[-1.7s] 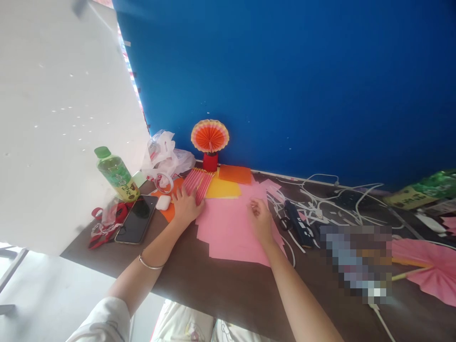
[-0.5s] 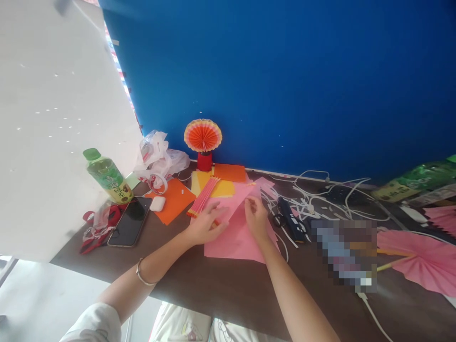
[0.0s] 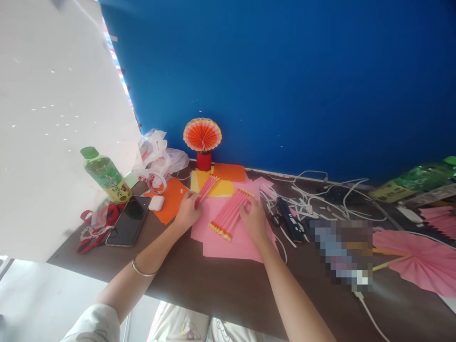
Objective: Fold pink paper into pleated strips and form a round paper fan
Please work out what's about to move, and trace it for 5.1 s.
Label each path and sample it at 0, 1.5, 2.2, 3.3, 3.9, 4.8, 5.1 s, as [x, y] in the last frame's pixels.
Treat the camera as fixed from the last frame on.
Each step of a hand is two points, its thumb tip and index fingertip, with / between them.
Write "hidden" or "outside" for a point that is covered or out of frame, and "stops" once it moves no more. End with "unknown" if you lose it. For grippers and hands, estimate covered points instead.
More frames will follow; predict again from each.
wide pleated pink paper strip: [231, 214] [232, 204] [227, 207] [228, 204] [234, 205] [216, 197] [215, 195]
narrow pleated pink paper strip: [206, 190] [210, 192] [208, 190] [194, 190] stops
left hand: [197, 204]/[203, 198] [210, 206]/[213, 204] [202, 204]/[208, 204] [222, 219]/[218, 215] [216, 215]/[216, 216] [195, 197]/[198, 192] [166, 187]/[166, 183]
right hand: [242, 203]/[245, 199] [236, 202]/[237, 202] [229, 205]/[231, 205] [234, 201]/[242, 196] [254, 196]/[259, 197] [256, 199]/[257, 200] [252, 200]/[252, 201]

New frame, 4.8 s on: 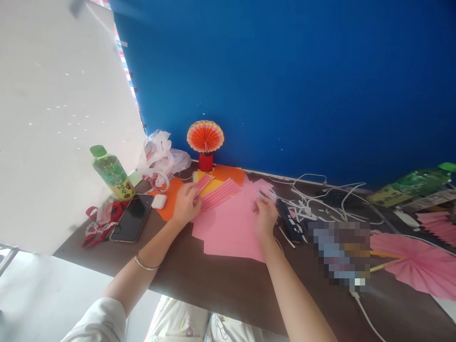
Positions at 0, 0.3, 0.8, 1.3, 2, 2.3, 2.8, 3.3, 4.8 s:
white tape roll: [160, 182] [159, 183] [218, 198] [213, 200] [229, 209] [222, 206] [223, 213] [220, 214] [206, 203]
black and yellow utility knife: [289, 220] [289, 220] [289, 220] [289, 220] [288, 217] [288, 216] [301, 202] [290, 200] [234, 217]
left hand: [197, 197]/[200, 192] [169, 187]/[169, 182] [216, 215]/[220, 218] [215, 206]/[216, 199] [226, 220]/[230, 221] [222, 212]/[227, 206] [218, 208]/[219, 199] [213, 205]/[218, 199] [201, 196]/[207, 194]
right hand: [256, 199]/[257, 200] [252, 201]/[252, 202] [228, 207]/[227, 203] [223, 213]/[219, 208] [273, 208]/[271, 209] [281, 222]/[292, 218] [309, 209]/[301, 211] [286, 208]/[287, 204] [238, 227]/[237, 221]

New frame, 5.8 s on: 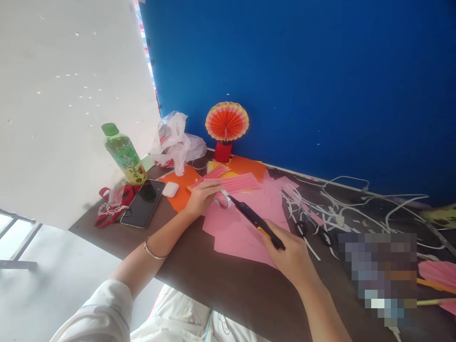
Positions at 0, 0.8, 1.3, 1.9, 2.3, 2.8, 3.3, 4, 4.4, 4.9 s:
left hand: [218, 190]/[225, 188] [214, 186]/[221, 184] [214, 191]/[221, 186] [219, 189]/[206, 197] [219, 188]/[205, 194] [218, 187]/[210, 198] [215, 184]/[204, 193] [217, 188]/[204, 194] [215, 186]/[203, 193] [215, 181]/[205, 193]

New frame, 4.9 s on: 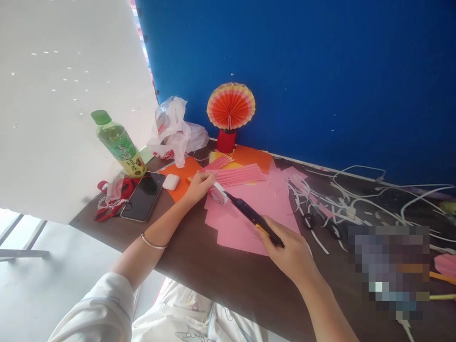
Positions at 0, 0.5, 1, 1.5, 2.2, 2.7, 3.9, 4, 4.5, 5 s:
left hand: [217, 173]/[207, 186] [222, 176]/[205, 186] [217, 173]/[205, 185] [222, 175]/[209, 188] [215, 172]/[204, 184] [225, 180]/[207, 188] [221, 173]/[215, 187] [222, 174]/[213, 188] [217, 170]/[211, 187] [226, 179]/[212, 188]

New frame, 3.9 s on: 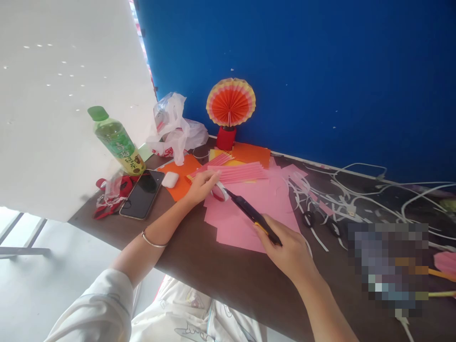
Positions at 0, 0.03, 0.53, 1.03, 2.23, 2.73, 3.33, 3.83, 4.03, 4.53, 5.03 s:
black and yellow utility knife: [254, 217] [254, 217] [253, 217] [256, 217] [250, 217] [251, 217] [250, 217] [251, 217] [255, 216] [255, 216] [260, 208]
left hand: [221, 170]/[214, 185] [222, 171]/[213, 186] [217, 168]/[210, 185] [226, 176]/[212, 186] [220, 174]/[206, 184] [216, 168]/[204, 181] [219, 172]/[204, 182] [215, 166]/[208, 181] [216, 165]/[209, 183] [218, 171]/[206, 185] [223, 174]/[214, 190]
right hand: [258, 227]/[257, 221] [258, 227]/[257, 222] [257, 227]/[256, 221] [258, 227]/[257, 221] [255, 227]/[253, 221] [256, 227]/[254, 222] [254, 228]/[252, 222] [255, 226]/[253, 220] [258, 226]/[257, 217] [259, 225]/[257, 216] [264, 218]/[261, 216]

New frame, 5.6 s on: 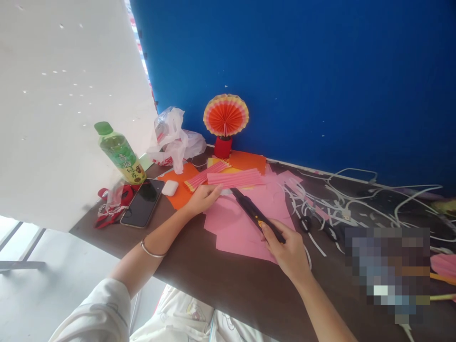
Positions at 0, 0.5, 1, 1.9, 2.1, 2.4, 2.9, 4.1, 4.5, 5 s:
white tape roll: [223, 192] [223, 193] [216, 186] [214, 209] [226, 214] [233, 221] [234, 221] [235, 217] [238, 204] [240, 217]
black and yellow utility knife: [257, 215] [257, 216] [287, 203] [305, 216] stops
left hand: [222, 185]/[211, 199] [222, 184]/[210, 198] [210, 173]/[213, 188] [218, 187]/[208, 199] [227, 195]/[214, 204] [236, 200]/[219, 207] [237, 199]/[220, 207] [233, 196]/[222, 205] [226, 189]/[226, 192] [242, 207]/[236, 199]
right hand: [261, 224]/[258, 227] [260, 226]/[258, 232] [283, 216]/[284, 208] [261, 223]/[261, 209] [241, 234]/[241, 221] [246, 235]/[245, 228] [251, 232]/[244, 233] [259, 235]/[254, 233] [267, 220]/[269, 217] [259, 221]/[262, 213]

